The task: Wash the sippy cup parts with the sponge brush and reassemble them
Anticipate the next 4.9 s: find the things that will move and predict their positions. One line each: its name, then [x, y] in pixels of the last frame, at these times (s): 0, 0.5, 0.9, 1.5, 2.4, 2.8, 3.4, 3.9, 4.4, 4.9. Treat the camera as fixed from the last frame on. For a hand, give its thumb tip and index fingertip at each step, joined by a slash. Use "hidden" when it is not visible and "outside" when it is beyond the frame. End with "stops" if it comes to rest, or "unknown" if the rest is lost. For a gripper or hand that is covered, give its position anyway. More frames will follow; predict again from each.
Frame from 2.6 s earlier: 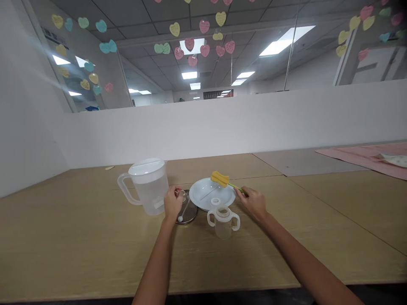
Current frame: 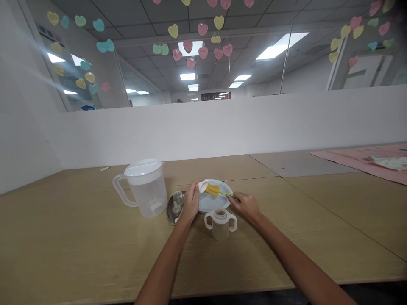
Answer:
yellow sponge brush with green handle: [220, 192] [220, 194] [219, 197] [223, 189] [224, 188] [222, 191] [222, 190] [222, 190] [222, 188] [231, 181]
clear sippy cup with white handles: [221, 225] [221, 225] [221, 225] [221, 225] [221, 225] [221, 225] [221, 225] [224, 223] [226, 227] [198, 186]
white screw collar ring: [203, 187] [202, 188] [201, 184] [203, 186] [175, 191] [178, 203] [177, 205] stops
left hand: [199, 185]/[204, 181] [202, 188]/[205, 182] [202, 188]/[200, 180] [205, 188]/[205, 182] [179, 188]/[182, 184] [179, 204]/[177, 196] [182, 200]/[178, 197] [232, 231]/[224, 206] [234, 231]/[225, 210] [205, 188]/[196, 177]
right hand: [228, 196]/[234, 201] [228, 197]/[233, 201] [228, 200]/[232, 202] [232, 195]/[237, 201] [232, 194]/[238, 199] [232, 196]/[238, 200] [231, 195]/[237, 199] [231, 194]/[235, 198] [231, 193]/[236, 198] [237, 190]/[240, 197]

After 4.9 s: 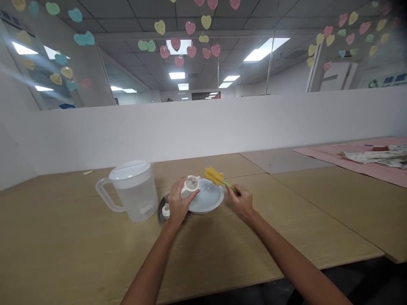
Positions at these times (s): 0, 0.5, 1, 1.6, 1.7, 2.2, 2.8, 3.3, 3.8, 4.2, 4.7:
yellow sponge brush with green handle: [222, 180] [214, 192] [212, 193] [204, 198] [203, 199] [200, 200] [203, 198] [209, 195] [206, 191] [228, 175] [225, 190]
clear sippy cup with white handles: [190, 187] [189, 193] [191, 193] [193, 194] [193, 194] [193, 193] [195, 193] [196, 194] [187, 189] [177, 186] [186, 188]
left hand: [197, 189]/[187, 178] [199, 195]/[196, 183] [198, 197]/[200, 185] [203, 199]/[206, 187] [202, 198]/[204, 187] [202, 199]/[206, 188] [205, 201]/[208, 188] [205, 200]/[207, 189] [194, 194]/[196, 182] [185, 192]/[195, 186] [191, 188]/[179, 176]
right hand: [228, 189]/[231, 195] [226, 194]/[230, 196] [222, 196]/[230, 199] [218, 199]/[219, 198] [217, 200]/[217, 198] [216, 202]/[215, 201] [218, 199]/[217, 198] [217, 197]/[217, 197] [220, 193]/[220, 194] [238, 183]/[237, 187] [235, 199]/[233, 198]

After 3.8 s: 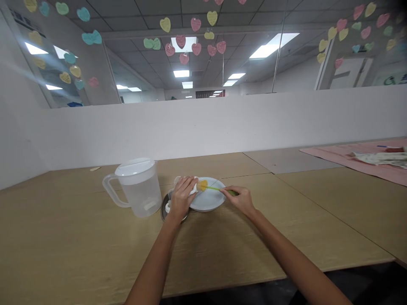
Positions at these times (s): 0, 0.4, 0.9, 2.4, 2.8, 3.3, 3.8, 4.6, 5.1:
yellow sponge brush with green handle: [210, 187] [231, 174] [228, 188] [227, 198] stops
clear sippy cup with white handles: [189, 186] [180, 184] [189, 186] [220, 219] stops
clear silicone nipple with weighted straw: hidden hidden hidden hidden hidden hidden [191, 181] [202, 191] [199, 192]
thin wire straw brush: hidden [205, 191] [205, 191] [202, 192] [204, 194] [214, 172] [207, 155] [203, 168] [195, 176]
left hand: [197, 191]/[199, 180] [188, 190]/[197, 183] [194, 186]/[182, 173] [179, 197]/[177, 200] [180, 200]/[179, 202] [174, 192]/[172, 197] [190, 185]/[193, 186] [201, 193]/[205, 196] [201, 191]/[206, 199]
right hand: [222, 191]/[223, 192] [241, 182]/[240, 186] [237, 197]/[236, 197] [216, 185]/[212, 182] [211, 187]/[209, 189] [216, 173]/[212, 172] [207, 161]/[207, 158] [205, 171]/[204, 171] [200, 181]/[199, 182]

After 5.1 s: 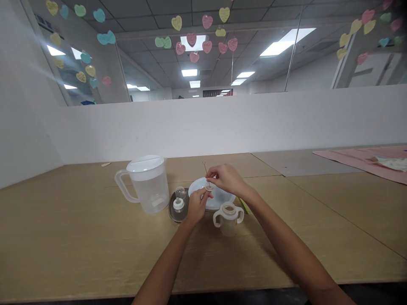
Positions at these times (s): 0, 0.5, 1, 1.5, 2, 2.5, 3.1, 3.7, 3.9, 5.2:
thin wire straw brush: [206, 174] [207, 177] [206, 174] hidden hidden hidden hidden [215, 173] [226, 173] hidden
left hand: [210, 190]/[213, 199] [205, 187]/[210, 192] [205, 186]/[210, 193] [204, 185]/[209, 190] [204, 184]/[208, 189] [203, 184]/[208, 190] [205, 184]/[209, 191] [210, 186]/[214, 193] [209, 187]/[214, 195] [204, 188]/[204, 188]
right hand: [209, 180]/[207, 181] [209, 185]/[209, 185] [203, 172]/[208, 183] [202, 177]/[203, 184] [202, 179]/[199, 179] [201, 179]/[203, 182] [201, 173]/[203, 176] [212, 165]/[211, 169] [229, 162]/[228, 163] [206, 190]/[202, 188]

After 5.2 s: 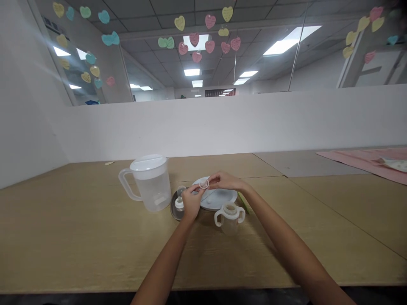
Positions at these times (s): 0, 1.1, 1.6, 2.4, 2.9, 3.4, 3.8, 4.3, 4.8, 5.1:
white screw collar ring: [179, 202] hidden hidden hidden hidden hidden [186, 185] [198, 182] [205, 187] [204, 188]
clear silicone nipple with weighted straw: [204, 184] [215, 198] [208, 189] [221, 179] [223, 178] [222, 179] [227, 196] [229, 207] stops
left hand: [206, 187]/[205, 187] [189, 188]/[190, 192] [187, 187]/[188, 193] [184, 193]/[187, 192] [183, 195]/[186, 195] [180, 190]/[184, 186] [182, 184]/[183, 180] [195, 184]/[190, 178] [197, 182]/[200, 182] [203, 185]/[201, 181]
right hand: [207, 189]/[204, 187] [220, 200]/[217, 201] [210, 191]/[210, 193] [225, 185]/[222, 185] [227, 184]/[223, 184] [226, 185]/[222, 185] [232, 203]/[227, 200] [216, 187]/[211, 186] [205, 186]/[207, 185] [204, 183]/[207, 185]

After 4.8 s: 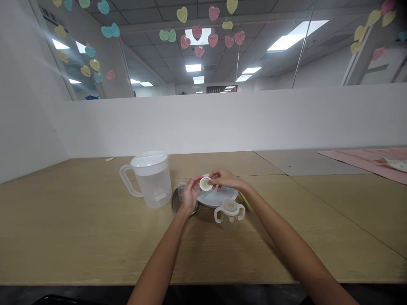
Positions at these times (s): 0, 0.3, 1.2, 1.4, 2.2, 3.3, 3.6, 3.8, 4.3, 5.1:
white screw collar ring: [205, 184] [205, 185] [203, 183] [205, 183] [203, 182] [205, 181] [225, 188] [231, 197] [229, 202] [229, 202]
left hand: [197, 179]/[201, 179] [204, 182]/[202, 178] [208, 184]/[207, 178] [209, 187]/[207, 178] [207, 185]/[205, 176] [210, 186]/[204, 174] [221, 201]/[219, 185] [238, 218]/[231, 192] [236, 216]/[230, 195] [235, 216]/[229, 199]
right hand: [206, 183]/[207, 182] [205, 180]/[208, 182] [203, 177]/[212, 185] [203, 176]/[208, 185] [205, 176]/[212, 183] [208, 178]/[208, 176] [224, 183]/[223, 180] [231, 193]/[232, 190] [233, 199]/[229, 200] [237, 192]/[219, 201]

